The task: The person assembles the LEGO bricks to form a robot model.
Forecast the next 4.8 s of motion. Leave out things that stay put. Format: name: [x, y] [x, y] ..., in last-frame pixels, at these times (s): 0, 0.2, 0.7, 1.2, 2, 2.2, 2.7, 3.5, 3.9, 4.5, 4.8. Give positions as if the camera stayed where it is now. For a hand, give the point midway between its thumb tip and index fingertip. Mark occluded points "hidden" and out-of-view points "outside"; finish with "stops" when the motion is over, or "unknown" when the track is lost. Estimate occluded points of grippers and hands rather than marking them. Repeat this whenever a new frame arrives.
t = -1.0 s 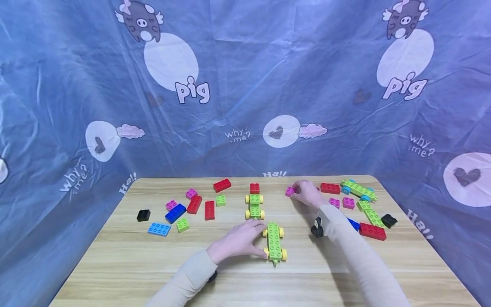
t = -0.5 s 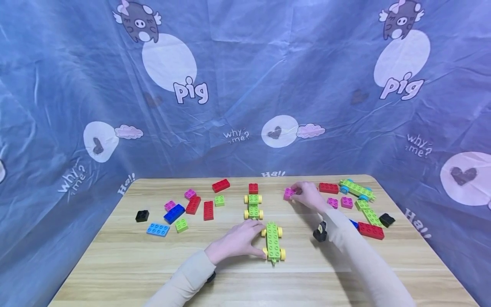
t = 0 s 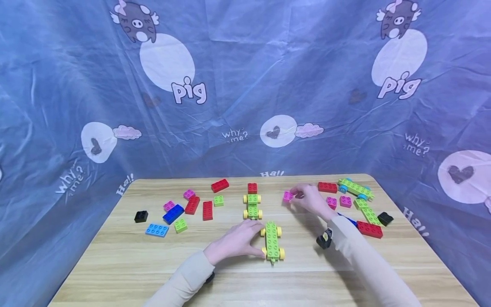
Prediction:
small pink square brick: [288, 196] [287, 198] [284, 207] [280, 215] [275, 226] [274, 228] [274, 229] stops
right hand: [296, 198] [296, 201] [293, 209] [288, 218] [282, 230] [281, 231] [280, 232] [278, 233] stops

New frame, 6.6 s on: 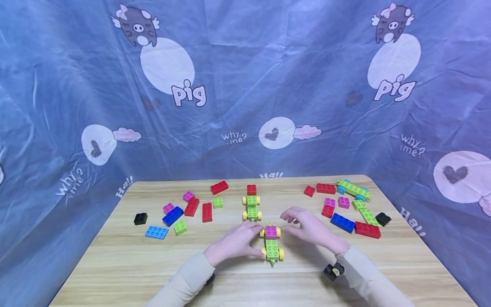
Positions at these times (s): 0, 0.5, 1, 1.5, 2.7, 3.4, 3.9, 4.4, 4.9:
small black brick: [383, 219] [383, 219] [383, 219] hidden [381, 217] [380, 214] [375, 206] stops
right hand: [287, 226] [307, 213] [338, 206] [361, 207] [389, 224] [391, 224] [386, 215] [386, 216] [387, 230]

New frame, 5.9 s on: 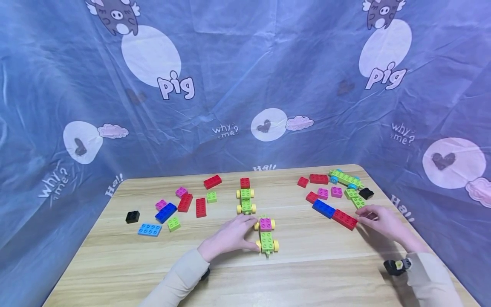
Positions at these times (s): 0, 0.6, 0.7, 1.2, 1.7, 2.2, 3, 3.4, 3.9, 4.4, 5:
long lime green brick: [359, 202] [361, 205] [360, 205] [362, 209] [362, 210] [364, 213] [364, 213] [365, 211] [359, 204] [343, 200] [321, 204]
right hand: [365, 220] [372, 210] [372, 211] [375, 216] [371, 213] [374, 215] [373, 216] [374, 213] [370, 206] [353, 202] [331, 207]

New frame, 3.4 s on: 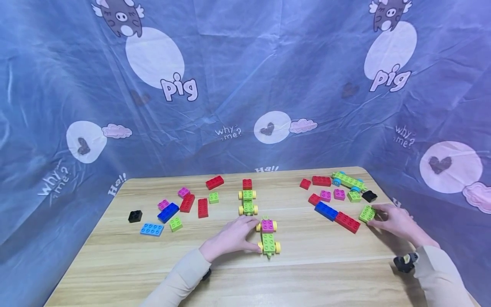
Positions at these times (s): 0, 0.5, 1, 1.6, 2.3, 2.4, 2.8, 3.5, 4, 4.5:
long lime green brick: [367, 214] [362, 208] [346, 203] [324, 207] [306, 213] [304, 214] [295, 217] [281, 222] [273, 224] [271, 225]
right hand: [377, 217] [373, 210] [356, 206] [333, 209] [315, 215] [312, 216] [303, 220] [288, 224] [282, 227] [278, 227]

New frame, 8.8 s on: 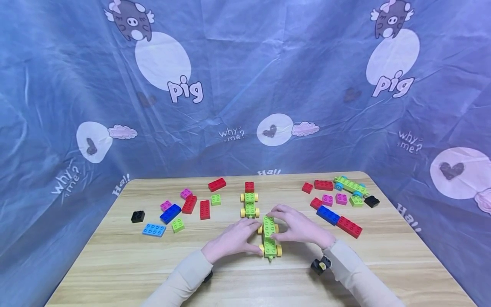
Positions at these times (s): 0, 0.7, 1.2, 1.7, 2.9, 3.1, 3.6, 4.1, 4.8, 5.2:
small red square brick: [307, 188] [307, 188] [307, 188] [307, 188] [302, 192] [298, 197] [297, 198] [295, 200] [289, 202] [283, 204]
right hand: [273, 229] [275, 229] [286, 210] [304, 187] [305, 196] [304, 199] [301, 200] [302, 202] [295, 205] [289, 207]

